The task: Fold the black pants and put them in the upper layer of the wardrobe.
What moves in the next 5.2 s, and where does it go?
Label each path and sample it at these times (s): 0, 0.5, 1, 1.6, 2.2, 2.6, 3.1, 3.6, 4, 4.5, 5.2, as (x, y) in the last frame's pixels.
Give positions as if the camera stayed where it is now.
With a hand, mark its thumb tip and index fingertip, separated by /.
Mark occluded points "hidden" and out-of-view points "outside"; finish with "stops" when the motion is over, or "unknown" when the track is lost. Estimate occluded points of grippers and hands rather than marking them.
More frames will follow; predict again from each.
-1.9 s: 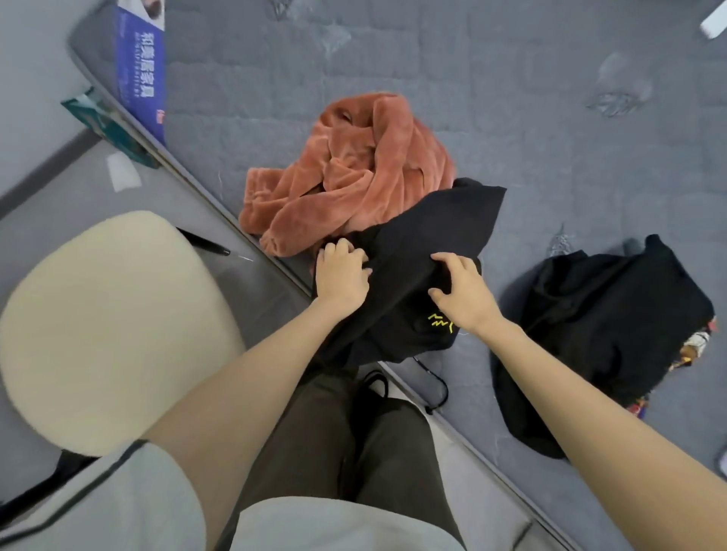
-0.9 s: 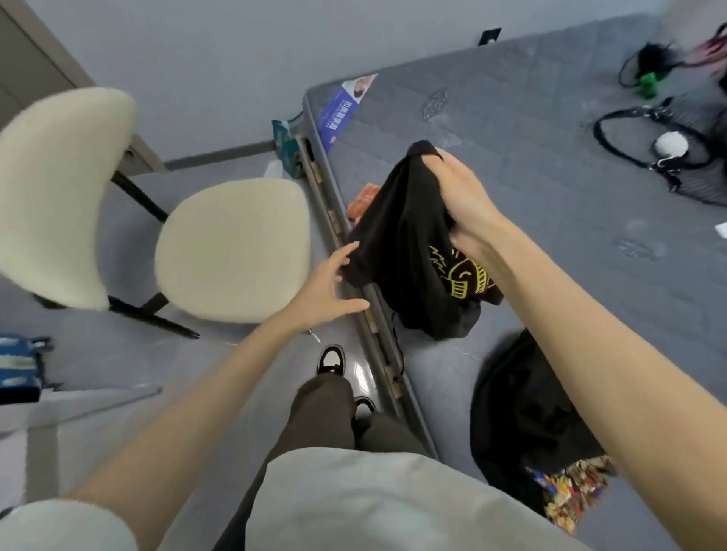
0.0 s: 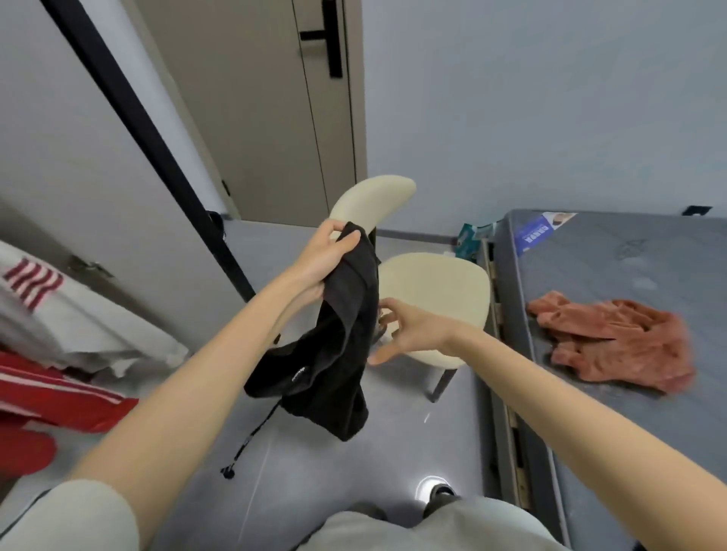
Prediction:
black shorts with yellow print: (332, 343) (354, 321) (401, 296) (323, 264) (321, 306) (315, 320) (344, 321) (324, 287) (346, 285) (357, 305) (360, 286)
left hand: (359, 232)/(355, 234) (331, 259)/(321, 186) (336, 191)/(353, 174) (202, 186)/(220, 155) (154, 285)/(173, 266) (215, 244)/(211, 239) (187, 283)/(213, 272) (224, 242)/(229, 208) (317, 217)/(337, 183) (310, 220)/(317, 214) (277, 202)/(281, 215)
right hand: (368, 358)/(362, 313) (358, 244)/(355, 249) (400, 261)/(389, 212) (451, 226)/(437, 215) (420, 217)/(403, 213) (426, 277)/(416, 279) (441, 227)/(446, 221) (410, 185)/(394, 189) (337, 187)/(343, 184) (357, 280)/(367, 190) (375, 212)/(368, 184)

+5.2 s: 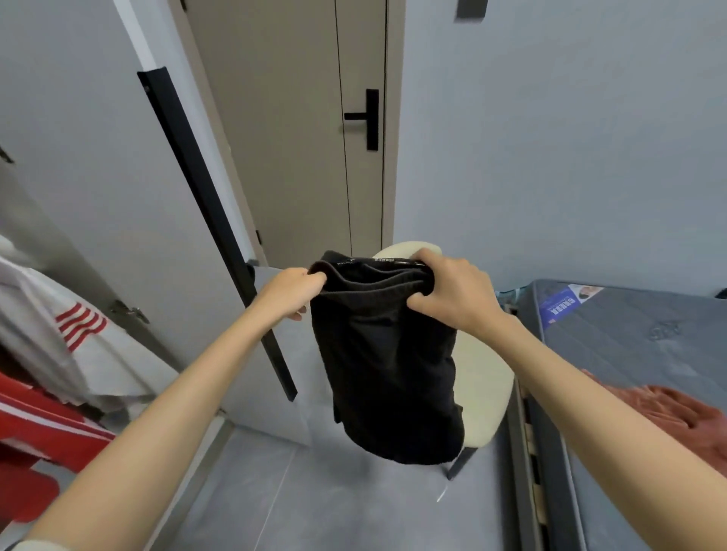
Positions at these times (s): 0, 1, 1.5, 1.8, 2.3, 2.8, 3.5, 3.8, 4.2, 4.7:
black shorts with yellow print: (389, 358) (509, 259) (490, 266) (477, 330) (468, 358) (466, 356) (465, 361) (459, 380) (459, 366) (458, 365)
left hand: (320, 276)/(322, 288) (478, 204)/(474, 211) (463, 275)/(459, 271) (441, 365)/(437, 361) (433, 398)/(426, 402) (438, 408)/(457, 379) (432, 404)/(451, 387) (430, 396)/(433, 395) (426, 353)/(408, 348) (429, 357)/(414, 359)
right hand: (414, 296)/(408, 267) (565, 208)/(547, 196) (529, 284)/(520, 271) (504, 370)/(492, 361) (490, 415)/(479, 409) (478, 416)/(474, 384) (496, 409)/(475, 395) (501, 405)/(486, 398) (485, 362)/(496, 344) (488, 356)/(490, 356)

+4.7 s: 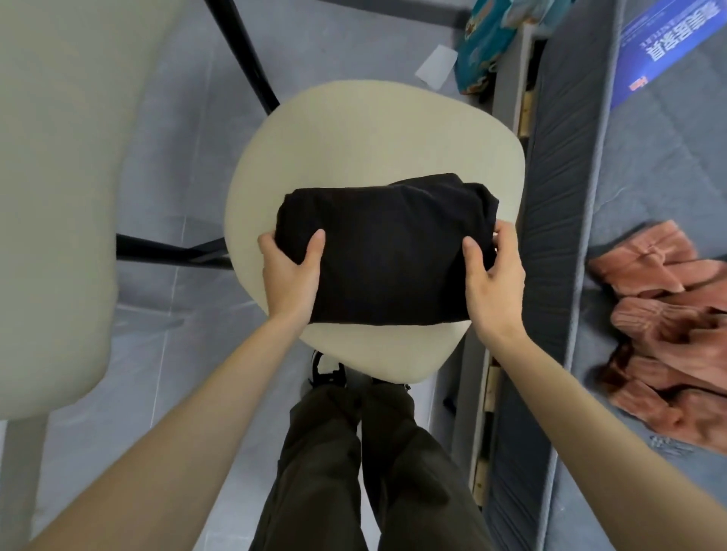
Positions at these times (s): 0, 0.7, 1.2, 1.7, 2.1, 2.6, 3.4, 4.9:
black shorts with yellow print: (389, 252) (366, 252) (348, 331) (248, 488) outside hidden hidden hidden
left hand: (319, 231)/(288, 229) (305, 232)/(268, 234) (253, 323)/(238, 334) outside unknown
right hand: (469, 234)/(473, 227) (420, 210)/(449, 187) (392, 281)/(409, 255) (232, 475)/(246, 397) unknown

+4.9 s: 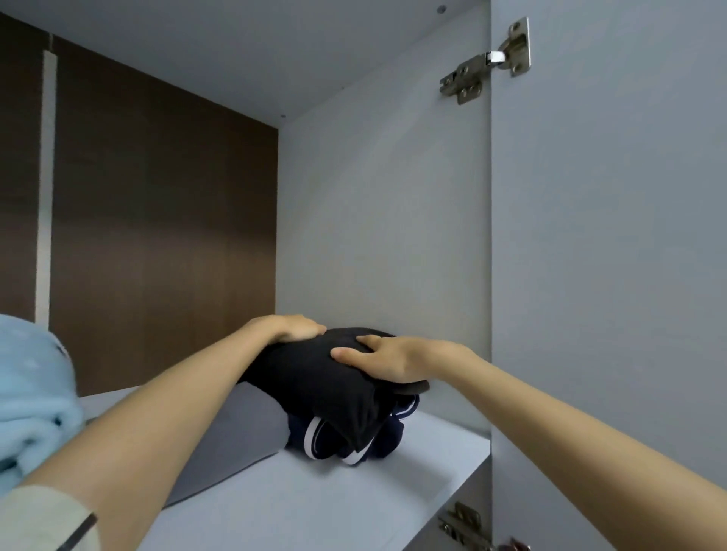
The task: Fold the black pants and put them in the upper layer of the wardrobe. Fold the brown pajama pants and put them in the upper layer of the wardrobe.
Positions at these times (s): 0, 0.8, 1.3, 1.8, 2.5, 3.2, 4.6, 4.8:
black shorts with yellow print: (329, 377) (364, 380) stops
left hand: (325, 330)/(320, 335) (385, 294)/(387, 281) (678, 522)/(652, 433) unknown
right hand: (330, 352)/(357, 338) (477, 326)/(461, 331) outside unknown

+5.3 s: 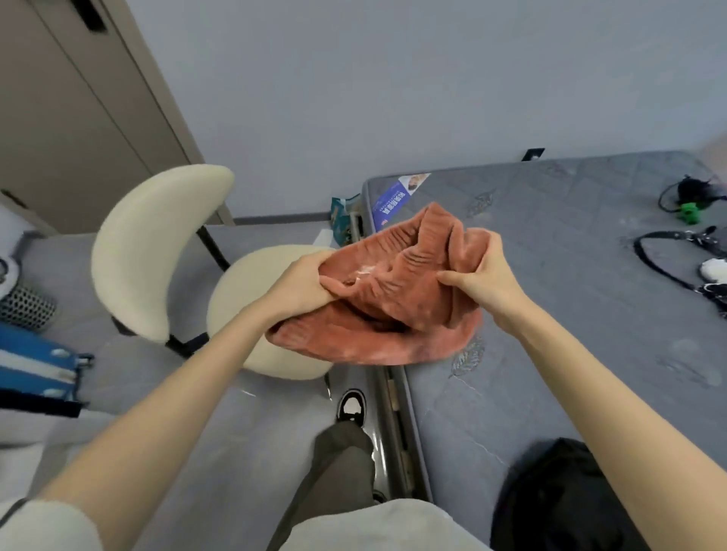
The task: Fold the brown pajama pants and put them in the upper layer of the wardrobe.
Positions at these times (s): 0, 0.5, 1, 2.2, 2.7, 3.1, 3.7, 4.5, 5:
rust-brown fleece pajama pants: (392, 290) (106, 548) hidden hidden hidden hidden hidden (158, 387) (220, 233)
left hand: (352, 285)/(354, 260) outside/(52, 448) unknown
right hand: (435, 273)/(463, 233) (172, 472)/(164, 357) outside outside unknown

